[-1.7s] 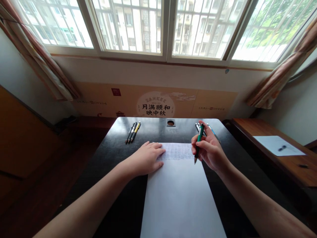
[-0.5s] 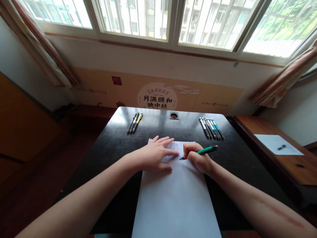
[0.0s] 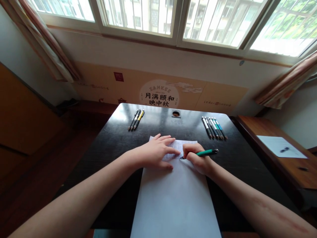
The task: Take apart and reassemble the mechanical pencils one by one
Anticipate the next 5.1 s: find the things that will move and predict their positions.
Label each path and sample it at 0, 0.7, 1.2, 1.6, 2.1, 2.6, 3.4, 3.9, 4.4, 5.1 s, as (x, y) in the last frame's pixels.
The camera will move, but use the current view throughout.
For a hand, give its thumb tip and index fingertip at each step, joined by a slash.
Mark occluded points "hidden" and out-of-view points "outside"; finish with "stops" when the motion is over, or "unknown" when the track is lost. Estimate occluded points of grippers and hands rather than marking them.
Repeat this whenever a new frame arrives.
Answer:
green mechanical pencil: (201, 154) (202, 154) (201, 154) (220, 144) (243, 132) (233, 125) (228, 125) (228, 126) (228, 127) (224, 127)
left hand: (171, 170)/(181, 155) (170, 170)/(181, 156) (171, 170)/(181, 156) (171, 169)/(179, 151) (164, 143)/(166, 146) (166, 149)/(171, 145) (164, 144)/(169, 141) (165, 143)/(170, 141) (165, 142)/(171, 139) (166, 143)/(171, 142)
right hand: (188, 158)/(190, 161) (189, 158)/(191, 161) (189, 157)/(191, 161) (207, 136)/(202, 136) (251, 127)/(221, 130) (227, 124)/(225, 121) (229, 127)/(227, 124) (228, 127)/(227, 125) (229, 130)/(226, 126) (223, 128)/(220, 124)

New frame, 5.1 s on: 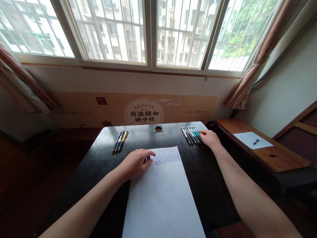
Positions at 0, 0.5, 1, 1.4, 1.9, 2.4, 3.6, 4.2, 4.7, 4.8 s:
yellow and black mechanical pencil: (123, 140) (123, 140) (123, 140) (123, 140) (129, 142) (134, 139) (155, 154) (155, 159) (155, 165) (155, 164)
left hand: (151, 160)/(156, 158) (150, 161)/(155, 160) (122, 140)/(123, 141) (123, 144)/(121, 145) (127, 146)/(127, 145) (133, 144)/(135, 141) (155, 157)/(158, 151) (155, 160)/(152, 164) (157, 167)/(151, 175) (157, 166)/(152, 174)
right hand: (201, 135)/(198, 132) (201, 130)/(195, 128) (170, 162)/(163, 165) (169, 163)/(163, 165) (170, 163)/(164, 164) (171, 161)/(165, 162) (166, 155)/(171, 165) (165, 157)/(172, 168) (165, 164)/(169, 167) (166, 164)/(167, 165)

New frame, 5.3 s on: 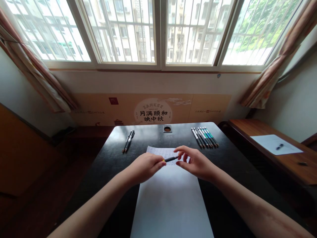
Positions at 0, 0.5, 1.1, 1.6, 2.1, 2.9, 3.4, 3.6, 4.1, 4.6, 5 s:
yellow and black mechanical pencil: (164, 161) (165, 162) (165, 162) (166, 162) (164, 161) (159, 158) (155, 154) (162, 162) (154, 162) (153, 169) (153, 164)
thin inner lead tube: hidden hidden hidden hidden hidden (179, 152) (171, 164) (173, 165) (154, 176) (151, 183) (153, 178)
left hand: (165, 163)/(162, 171) (166, 165)/(160, 172) (166, 164)/(163, 171) (166, 165)/(168, 165) (165, 164)/(164, 167) (159, 160)/(158, 165) (164, 157)/(161, 160) (170, 170)/(167, 173) (157, 168)/(155, 174) (152, 174)/(149, 178) (153, 169)/(150, 174)
right hand: (176, 163)/(174, 155) (175, 162)/(173, 156) (176, 162)/(174, 160) (176, 164)/(176, 161) (176, 161)/(175, 162) (190, 151)/(190, 152) (181, 160)/(181, 162) (178, 163)/(178, 165) (183, 160)/(182, 163) (182, 162)/(181, 164) (182, 163)/(180, 165)

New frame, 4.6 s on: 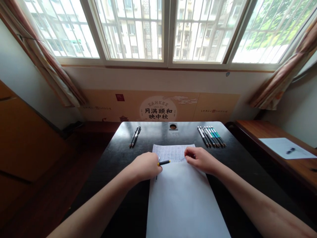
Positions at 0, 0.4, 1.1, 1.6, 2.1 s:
yellow and black mechanical pencil: (158, 164) (159, 159) (159, 161) (163, 156) (170, 159)
left hand: (158, 168)/(155, 172) (159, 164)/(156, 168) (158, 166)/(156, 169) (168, 158)/(165, 162) (177, 165)/(177, 161)
right hand: (187, 158)/(186, 161) (187, 160)/(185, 161) (187, 160)/(185, 161) (186, 156)/(185, 157) (181, 163)/(181, 162)

